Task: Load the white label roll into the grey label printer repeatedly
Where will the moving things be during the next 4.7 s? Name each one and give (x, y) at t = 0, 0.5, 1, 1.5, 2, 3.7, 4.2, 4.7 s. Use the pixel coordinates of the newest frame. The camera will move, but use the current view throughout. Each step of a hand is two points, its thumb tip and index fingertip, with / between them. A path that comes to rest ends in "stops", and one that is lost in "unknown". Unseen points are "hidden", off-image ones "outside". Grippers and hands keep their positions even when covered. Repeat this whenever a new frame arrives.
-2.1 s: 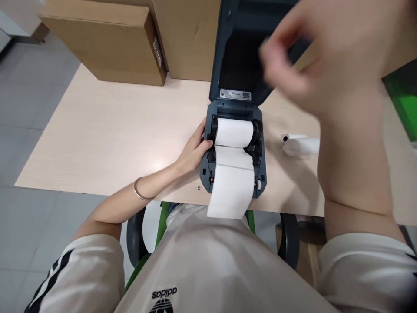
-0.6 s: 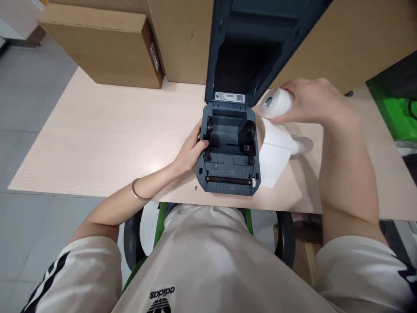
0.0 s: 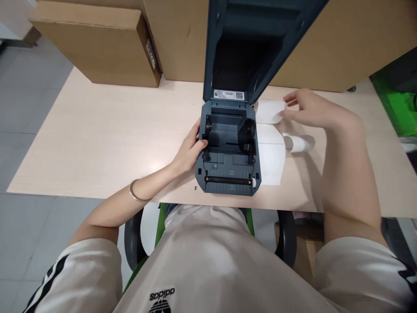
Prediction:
small white paper roll: (297, 143) (294, 140) (292, 121) (227, 141) (226, 136) stops
grey label printer lid: (249, 48) (249, 48) (249, 48) (249, 48) (249, 48) (249, 48) (261, 57) (277, 68)
left hand: (208, 141)/(210, 116) (209, 139)/(212, 117) (208, 140)/(209, 116) (207, 143)/(211, 115) (207, 143)/(210, 116) (220, 192)/(221, 179) (212, 193)/(218, 203) (216, 200)/(225, 213)
right hand: (275, 116)/(280, 102) (286, 144)/(282, 138) (277, 132)/(276, 121) (229, 131)/(222, 137) (254, 169)/(229, 154) (262, 176)/(246, 175) unknown

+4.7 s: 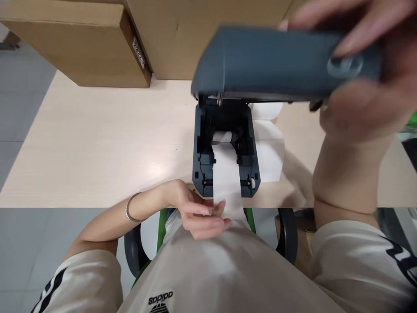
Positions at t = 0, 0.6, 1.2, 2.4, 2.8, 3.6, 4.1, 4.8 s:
small white paper roll: (222, 137) (222, 137) (222, 137) (222, 137) (222, 137) (226, 136) (258, 134) (293, 132)
grey label printer lid: (274, 65) (232, 143) (230, 144) hidden (242, 42) stops
left hand: (216, 202)/(225, 216) (214, 201)/(224, 238) (216, 211)/(227, 220) (221, 216)/(223, 251) (201, 162)/(197, 128) (203, 144)/(205, 118) stops
right hand: (328, 121)/(276, 120) (241, 194)/(227, 183) (234, 198)/(225, 184) unknown

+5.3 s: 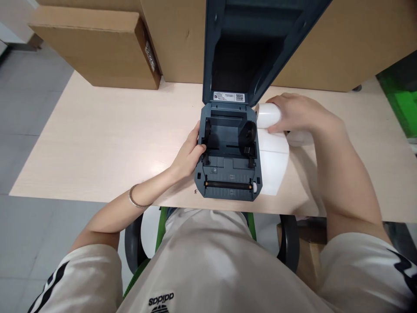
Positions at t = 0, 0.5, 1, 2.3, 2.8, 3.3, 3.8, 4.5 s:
large white label roll: (271, 116) (275, 131) (226, 129) (229, 135) stops
grey label printer lid: (249, 48) (249, 48) (249, 48) (249, 48) (245, 99) (242, 140) (234, 145) (233, 146)
left hand: (206, 145)/(207, 119) (208, 145)/(208, 118) (206, 146)/(208, 118) (206, 138)/(212, 116) (186, 126)/(209, 117) unknown
right hand: (268, 125)/(265, 109) (278, 153)/(271, 128) (232, 145)/(227, 126) (249, 160)/(244, 132) unknown

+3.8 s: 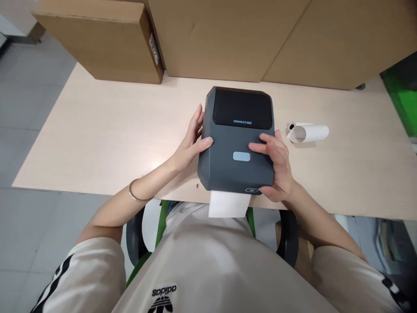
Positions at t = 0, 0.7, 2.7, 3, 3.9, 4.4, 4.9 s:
large white label roll: (232, 129) (232, 129) (232, 129) (232, 129) (322, 85) (272, 112) (278, 115)
grey label printer lid: (238, 139) (237, 140) (259, 36) stops
left hand: (209, 143)/(203, 102) (208, 147)/(201, 103) (210, 140)/(206, 111) stops
right hand: (259, 186)/(266, 137) (248, 196)/(259, 149) (289, 1)/outside (224, 133)/(227, 112) (287, 119)/(308, 70) (258, 124)/(263, 106) (294, 131)/(285, 127)

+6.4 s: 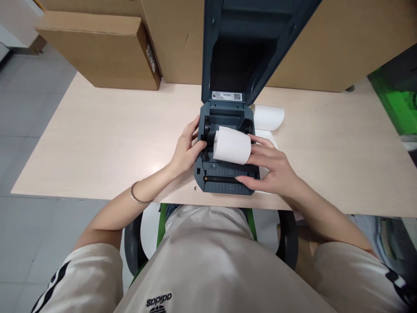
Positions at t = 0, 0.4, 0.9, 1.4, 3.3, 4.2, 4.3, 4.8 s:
grey label printer lid: (245, 48) (245, 48) (245, 48) (245, 48) (231, 142) (242, 133) (260, 107) (251, 76)
right hand: (235, 173)/(234, 164) (238, 182)/(237, 187) (241, 180)/(237, 186) (233, 190)/(219, 179) (237, 193)/(227, 177) (257, 188)/(258, 155) (291, 173)/(286, 114) unknown

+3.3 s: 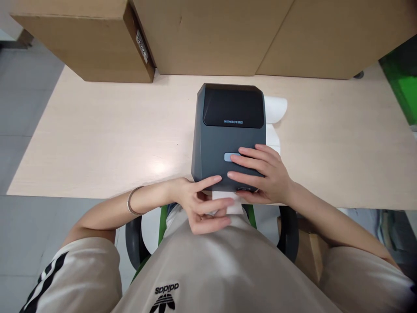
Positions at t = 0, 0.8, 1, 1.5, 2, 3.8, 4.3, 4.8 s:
large white label roll: (275, 110) (275, 110) (275, 110) (275, 110) (275, 110) (275, 110) (275, 110) (252, 114)
small white paper roll: hidden hidden hidden (222, 133) (222, 133) (294, 123) (294, 128) (294, 128)
grey label printer lid: (230, 137) (241, 127) (260, 97) (251, 64) (241, 33) stops
right hand: (236, 191)/(226, 174) (256, 185)/(258, 151) (293, 171)/(289, 105) unknown

